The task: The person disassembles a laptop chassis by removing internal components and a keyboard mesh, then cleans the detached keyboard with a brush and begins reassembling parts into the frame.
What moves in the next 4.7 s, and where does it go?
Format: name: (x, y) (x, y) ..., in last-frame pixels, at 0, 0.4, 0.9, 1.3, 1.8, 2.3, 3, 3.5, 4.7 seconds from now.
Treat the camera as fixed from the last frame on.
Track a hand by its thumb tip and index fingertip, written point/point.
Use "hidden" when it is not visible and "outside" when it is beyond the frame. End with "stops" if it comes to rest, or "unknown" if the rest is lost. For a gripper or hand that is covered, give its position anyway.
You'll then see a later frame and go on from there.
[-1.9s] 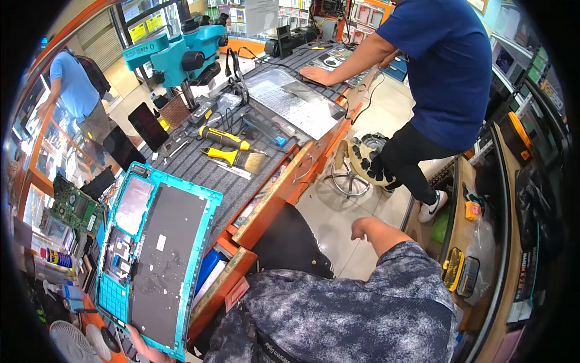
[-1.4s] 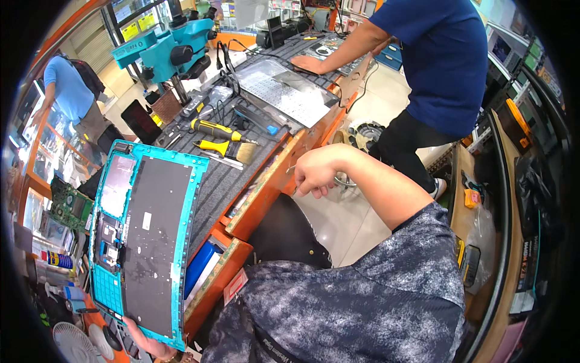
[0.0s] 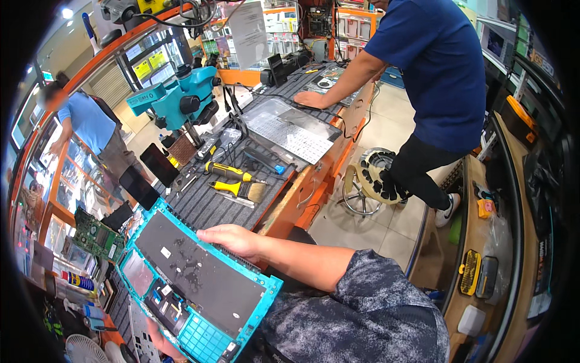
teal laptop top case: (192, 289) (185, 284) (182, 285) (177, 285) (177, 283) (179, 283) stops
silver laptop with exposed battery and motherboard: (332, 83) (332, 83) (332, 83) (332, 83) (332, 83) (332, 83) (332, 83) (332, 83) (334, 98)
black keyboard backing sheet: (198, 270) (183, 265) (177, 271) (172, 271) (173, 270) (174, 270) stops
left hand: (147, 320)/(157, 295) (166, 324)/(172, 304) (186, 326)/(179, 310) stops
right hand: (200, 235)/(192, 249) (235, 212)/(224, 221) (334, 137)/(324, 137) (349, 132)/(342, 130) (350, 138)/(345, 136) (353, 134)/(348, 133) (351, 103)/(350, 109) (348, 108)/(348, 112) (358, 106)/(355, 102)

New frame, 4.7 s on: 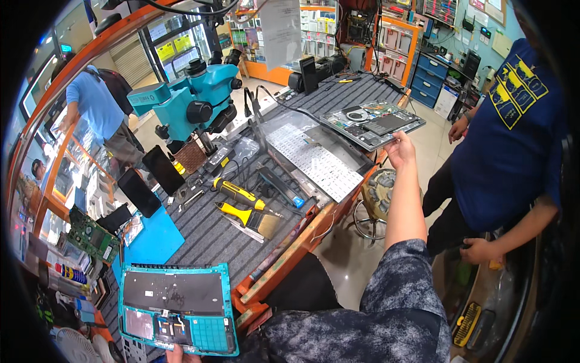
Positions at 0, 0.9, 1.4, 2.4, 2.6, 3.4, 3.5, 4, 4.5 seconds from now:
silver laptop with exposed battery and motherboard: (372, 123) (354, 154) (374, 152) (373, 150) (370, 148) (369, 128) (369, 124) (371, 118) (346, 109)
right hand: (396, 133)/(393, 128) (309, 217)/(325, 184) (307, 221)/(321, 194) (306, 223)/(327, 193) (321, 213)/(340, 183) (399, 141)/(392, 127) (399, 134)/(393, 121) (395, 121)/(388, 117) (393, 126)/(385, 125)

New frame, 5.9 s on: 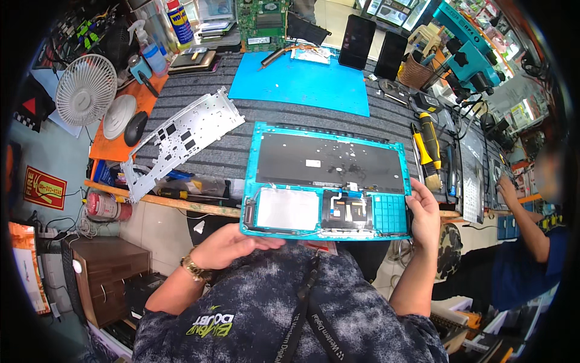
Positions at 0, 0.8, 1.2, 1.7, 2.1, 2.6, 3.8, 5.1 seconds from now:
teal laptop top case: (326, 183) (320, 183) (325, 184) (326, 184) (327, 185) (330, 185) (339, 186) (343, 182)
black keyboard backing sheet: (330, 163) (322, 162) (327, 164) (326, 165) (328, 167) (331, 168) (340, 174) (344, 172)
left hand: (257, 244)/(276, 231) (292, 126)/(293, 112) (291, 130)/(299, 124) (290, 128)/(301, 124) (288, 126)/(300, 123) (323, 136)/(329, 126) (344, 155)/(338, 138) (347, 156)/(340, 138)
right hand: (409, 198)/(409, 179) (398, 200)/(405, 183) (421, 165)/(424, 159) (418, 169)/(423, 169) (424, 166)/(426, 169) (428, 166)/(425, 169) (423, 155)/(419, 157) (421, 155)/(419, 157)

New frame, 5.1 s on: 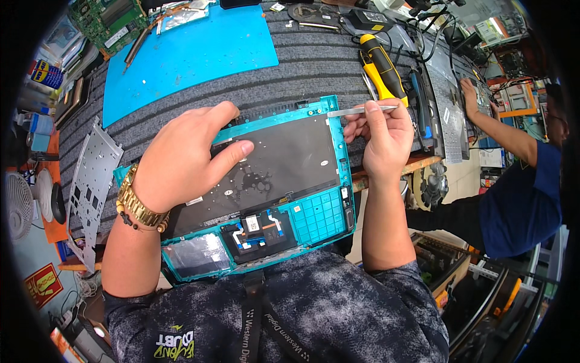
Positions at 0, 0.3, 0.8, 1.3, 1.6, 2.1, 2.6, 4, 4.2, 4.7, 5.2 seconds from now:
thin metal pry tool: (362, 111) (362, 111) (359, 109) (358, 108) (359, 109) (359, 109) (359, 110) (344, 108) stops
right hand: (372, 102)/(369, 105) (373, 102)/(369, 106) (369, 100)/(367, 104) (369, 99)/(365, 100) (370, 101)/(366, 102) (370, 102)/(365, 103) (366, 102)/(365, 105) (349, 100)/(347, 105) stops

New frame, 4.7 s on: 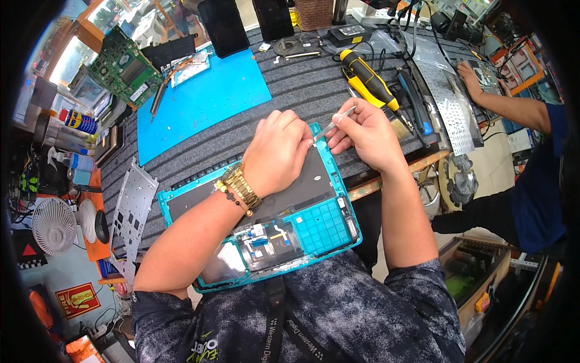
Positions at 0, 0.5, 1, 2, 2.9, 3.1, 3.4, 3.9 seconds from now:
thin metal pry tool: (333, 124) (336, 126) (360, 136) hidden hidden hidden hidden hidden
left hand: (308, 143)/(306, 140) (308, 144)/(306, 140) (307, 144)/(306, 141) (308, 140)/(304, 138) (302, 156)/(296, 147) (304, 155)/(297, 148) stops
right hand: (337, 115)/(338, 119) (337, 118)/(340, 121) (352, 118)/(358, 117) (317, 155)/(330, 150) (318, 158)/(326, 153) (318, 158)/(326, 153) (321, 161)/(330, 155) (322, 164)/(336, 149)

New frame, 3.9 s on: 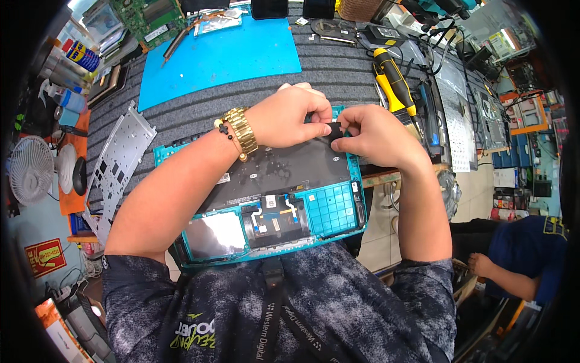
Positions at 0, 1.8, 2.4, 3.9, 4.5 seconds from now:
left hand: (327, 132)/(320, 124) (325, 145)/(315, 133) (318, 133)/(322, 125) (237, 128)/(260, 114) (239, 130)/(260, 114)
right hand: (340, 146)/(355, 135) (332, 172)/(350, 160) (329, 166)/(338, 164) (324, 154)/(327, 153) (320, 167)/(335, 173)

